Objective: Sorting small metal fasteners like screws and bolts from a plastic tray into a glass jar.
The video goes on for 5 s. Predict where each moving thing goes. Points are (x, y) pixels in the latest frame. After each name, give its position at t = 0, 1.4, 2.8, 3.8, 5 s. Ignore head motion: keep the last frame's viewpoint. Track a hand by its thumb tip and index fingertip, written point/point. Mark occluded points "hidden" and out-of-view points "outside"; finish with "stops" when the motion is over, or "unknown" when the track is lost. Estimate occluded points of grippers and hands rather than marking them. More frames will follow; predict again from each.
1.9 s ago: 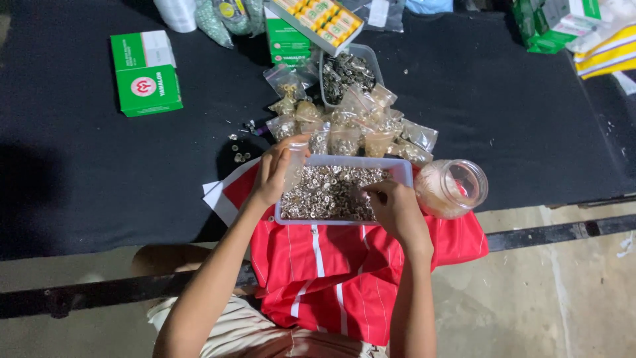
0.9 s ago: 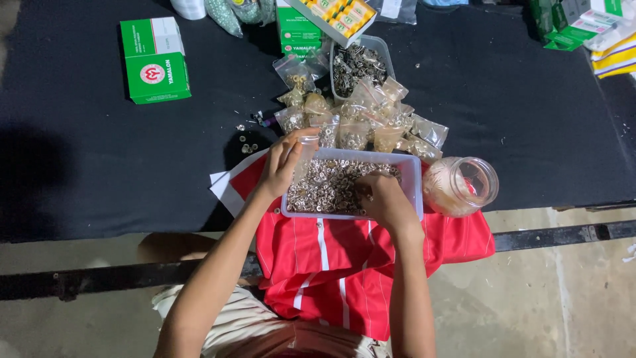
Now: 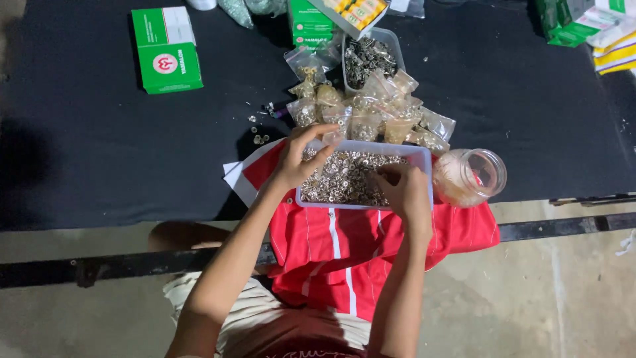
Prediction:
left hand: (336, 146)/(342, 128) (341, 169)/(346, 143) (339, 150)/(329, 122) (339, 148)/(339, 122) (331, 139)/(329, 117)
right hand: (373, 180)/(375, 171) (351, 158)/(357, 147) (346, 191)/(347, 178) (337, 183)/(337, 178) (392, 222)/(388, 214)

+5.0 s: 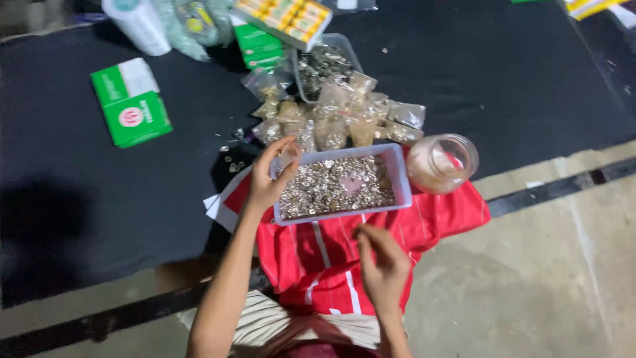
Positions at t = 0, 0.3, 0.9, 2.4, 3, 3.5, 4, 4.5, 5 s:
small clear zip bag: (286, 161) (292, 163) (292, 172) (298, 173) (306, 187) (306, 175) (302, 176) (306, 179) (315, 185)
left hand: (295, 161)/(293, 138) (309, 167)/(307, 143) (316, 182)/(307, 149) (310, 180)/(314, 157) (323, 195)/(320, 166) (317, 178)/(315, 160) (312, 177)/(311, 165) (323, 184)/(316, 160) (329, 195)/(325, 172)
right hand: (363, 237)/(358, 229) (340, 200)/(338, 188) (339, 194)/(340, 188) (326, 188)/(329, 181) (361, 174)/(360, 168) (357, 185)/(360, 170) (354, 180)/(349, 174) (353, 184)/(351, 178) (353, 182)/(354, 181)

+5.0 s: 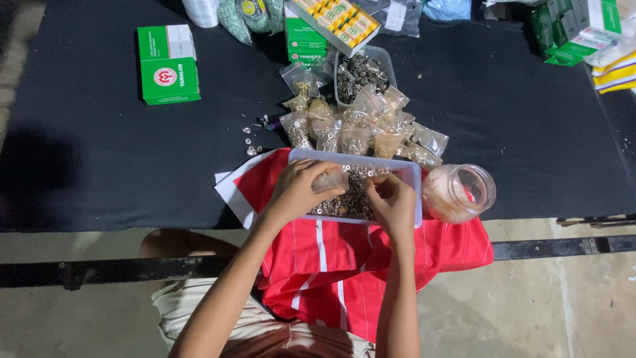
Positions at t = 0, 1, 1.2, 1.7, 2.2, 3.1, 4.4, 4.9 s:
small clear zip bag: (330, 181) (327, 183) (329, 183) (303, 160) (324, 164) (326, 169) (307, 145) (304, 167)
left hand: (342, 192)/(342, 169) (339, 197)/(339, 172) (338, 195)/(341, 171) (301, 145)/(305, 134) (339, 171)/(334, 148) (340, 181)/(340, 156) (315, 145)/(312, 120) (307, 142)/(308, 141)
right hand: (367, 185)/(367, 185) (348, 185)/(353, 178) (349, 185)/(355, 178) (328, 196)/(330, 182) (339, 185)/(346, 177) (354, 177)/(361, 170) (364, 175)/(364, 166) (319, 193)/(319, 188)

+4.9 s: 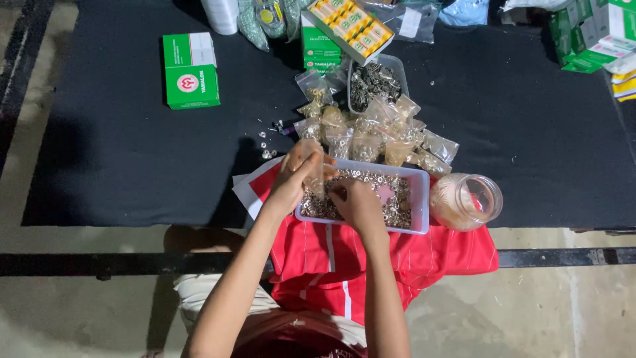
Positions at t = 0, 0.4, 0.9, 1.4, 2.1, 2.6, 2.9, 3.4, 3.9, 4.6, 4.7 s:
small clear zip bag: (316, 174) (324, 170) (332, 173) (344, 188) (319, 174) (336, 184) (344, 188) (343, 185) (330, 171) (342, 174) (341, 174)
left hand: (320, 151)/(321, 149) (312, 153)/(327, 143) (351, 174)/(346, 159) (347, 199)/(351, 176) (313, 169)/(324, 154) (357, 192)/(350, 162) (358, 202)/(353, 168) (356, 191)/(354, 166) (325, 167)/(331, 147) (356, 187)/(353, 155) (357, 185)/(352, 152)
right hand: (329, 197)/(329, 192) (360, 180)/(364, 177) (368, 177)/(370, 174) (359, 183)/(365, 177) (326, 206)/(326, 196) (351, 186)/(353, 181) (365, 182)/(368, 177) (371, 187)/(367, 178) (340, 203)/(341, 185) (356, 184)/(349, 179) (359, 184)/(352, 180)

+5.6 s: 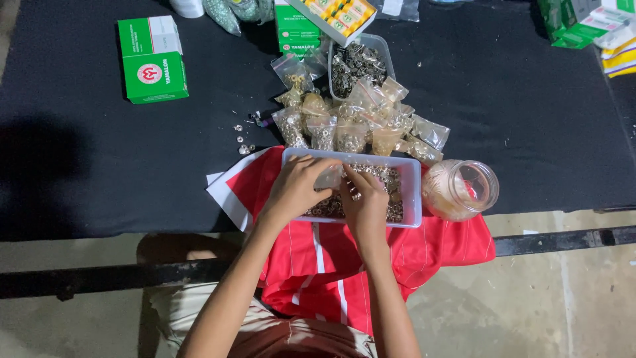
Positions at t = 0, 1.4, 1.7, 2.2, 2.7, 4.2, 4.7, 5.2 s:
small clear zip bag: (329, 177) (332, 177) (331, 178) (317, 155) (296, 162) (324, 169) (328, 179) (323, 164)
left hand: (330, 190)/(340, 163) (337, 194)/(341, 165) (337, 194)/(341, 163) (316, 154)/(323, 134) (281, 148)/(304, 130) (342, 180)/(336, 144) (341, 193)/(346, 158) (329, 163)/(336, 148)
right hand: (345, 181)/(344, 166) (358, 180)/(360, 166) (352, 183)/(360, 169) (334, 193)/(340, 177) (303, 193)/(312, 177) (355, 177)/(355, 168) stops

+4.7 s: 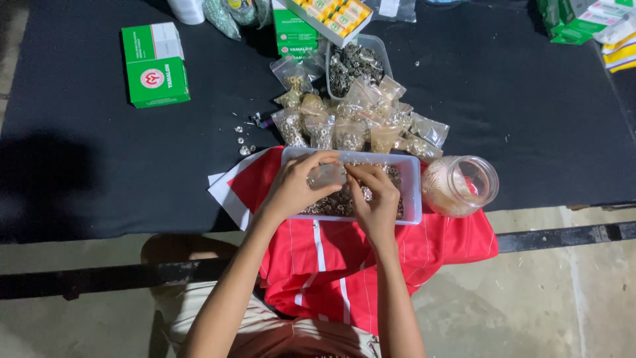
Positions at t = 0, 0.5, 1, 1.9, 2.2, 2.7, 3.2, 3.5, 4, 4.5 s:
small clear zip bag: (326, 176) (320, 162) (316, 161) (318, 144) (314, 141) (313, 146) (325, 166) stops
left hand: (339, 190)/(343, 155) (326, 160)/(333, 146) (335, 166)/(326, 138) (315, 149)/(324, 137) (306, 142)/(314, 125) (320, 148)/(320, 133) (335, 169)/(334, 151) (337, 177)/(334, 156) stops
right hand: (348, 177)/(346, 165) (352, 174)/(349, 163) (349, 174)/(360, 162) (359, 168)/(358, 162) (321, 192)/(319, 170) (313, 182)/(310, 173) (349, 175)/(350, 159) stops

